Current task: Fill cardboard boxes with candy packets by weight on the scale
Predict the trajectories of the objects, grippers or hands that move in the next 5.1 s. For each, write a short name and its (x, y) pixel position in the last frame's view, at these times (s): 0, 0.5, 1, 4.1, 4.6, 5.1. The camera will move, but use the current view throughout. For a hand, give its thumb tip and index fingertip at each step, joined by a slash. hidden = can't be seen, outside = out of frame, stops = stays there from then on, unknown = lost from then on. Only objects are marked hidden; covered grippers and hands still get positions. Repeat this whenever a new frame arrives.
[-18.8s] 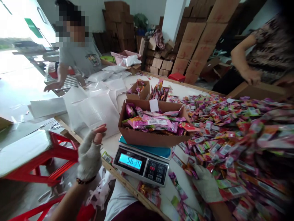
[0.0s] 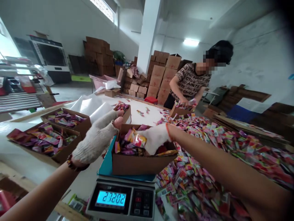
open cardboard box of candy: (142, 152) (142, 152) (142, 152) (56, 162) (62, 163) (60, 165)
handful of pink and orange candy packets: (136, 139) (144, 142) hidden hidden hidden hidden
left hand: (125, 120)/(125, 116) (106, 139)/(110, 134) (154, 151)/(161, 147) (40, 153)/(41, 142) (62, 171)/(62, 166) (67, 177)/(63, 173)

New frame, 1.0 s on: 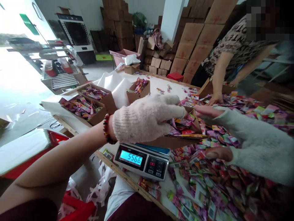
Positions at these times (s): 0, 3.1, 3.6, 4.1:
open cardboard box of candy: (172, 129) (91, 125) stops
left hand: (171, 123)/(181, 120) (79, 116)/(79, 109) (93, 130)/(94, 127) (97, 134)/(95, 132)

